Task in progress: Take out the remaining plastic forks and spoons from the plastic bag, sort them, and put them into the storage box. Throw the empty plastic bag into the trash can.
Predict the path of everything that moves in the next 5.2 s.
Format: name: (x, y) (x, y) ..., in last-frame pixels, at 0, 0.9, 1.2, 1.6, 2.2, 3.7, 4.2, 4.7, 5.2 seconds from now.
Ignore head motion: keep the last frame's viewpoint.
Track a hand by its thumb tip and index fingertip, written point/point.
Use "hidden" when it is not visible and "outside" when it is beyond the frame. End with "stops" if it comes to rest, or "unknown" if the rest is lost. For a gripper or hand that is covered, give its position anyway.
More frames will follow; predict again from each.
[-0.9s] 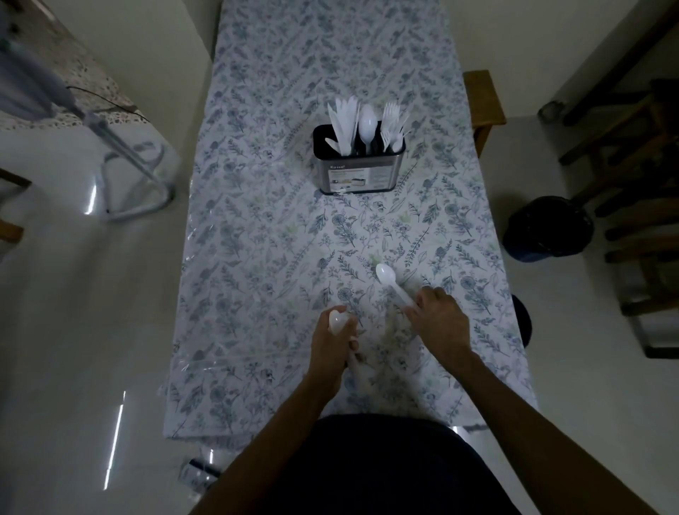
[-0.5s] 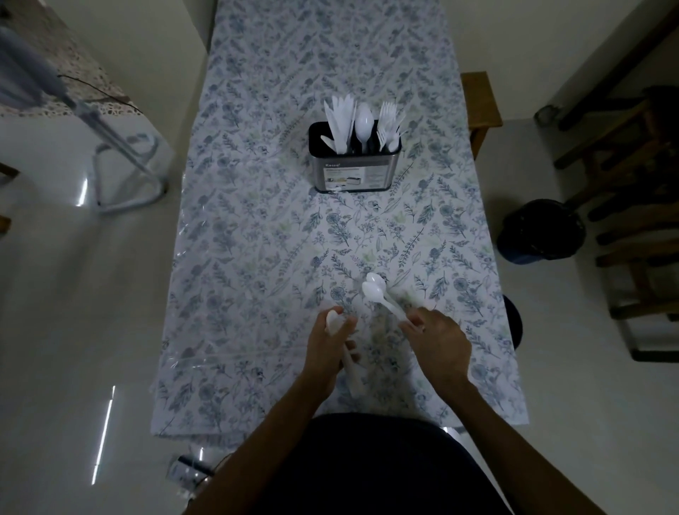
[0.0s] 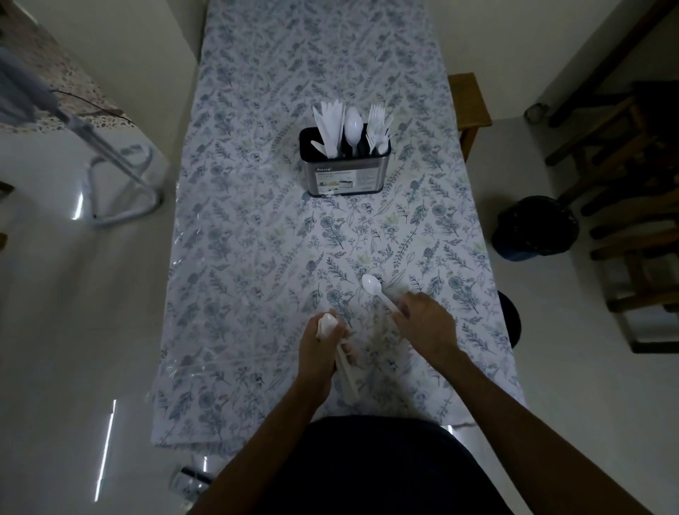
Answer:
bunch of white plastic spoons: (338, 353) (358, 345) (357, 270) (340, 38) (351, 80) (358, 136) stops
clear plastic bag: (231, 297) (231, 297) (231, 297) (231, 297) (231, 297) (231, 297) (220, 297) (179, 267) (60, 210)
left hand: (342, 324)/(340, 317) (351, 316)/(365, 343) (357, 274)/(375, 267) (355, 56)/(345, 64) (358, 91)/(347, 104) (220, 251)/(195, 234) (168, 269)/(166, 281) (135, 248)/(138, 246) (76, 202)/(17, 122)
right hand: (393, 313)/(405, 310) (347, 339)/(349, 336) (367, 238)/(353, 226) outside (344, 61)/(358, 44) (302, 227)/(307, 214) (296, 250)/(301, 256) (276, 236)/(280, 235) (253, 217)/(271, 128)

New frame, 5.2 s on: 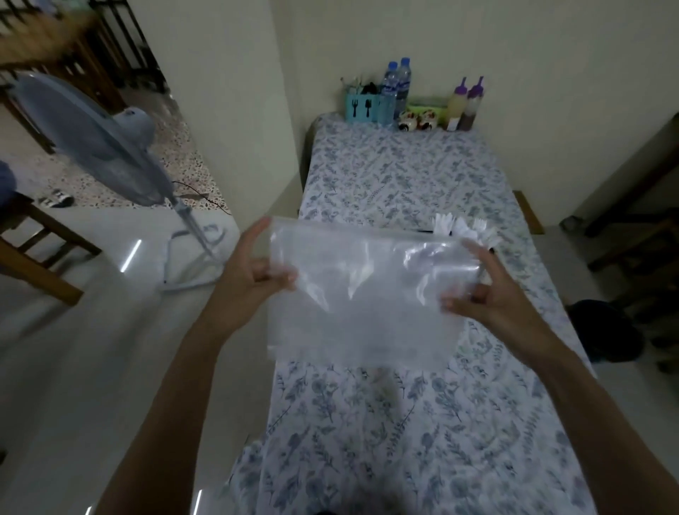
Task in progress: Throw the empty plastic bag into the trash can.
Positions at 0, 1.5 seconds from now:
clear plastic bag: (369, 294) outside
left hand: (293, 281)/(270, 222) (608, 384)/(597, 348)
right hand: (444, 307)/(462, 240) outside

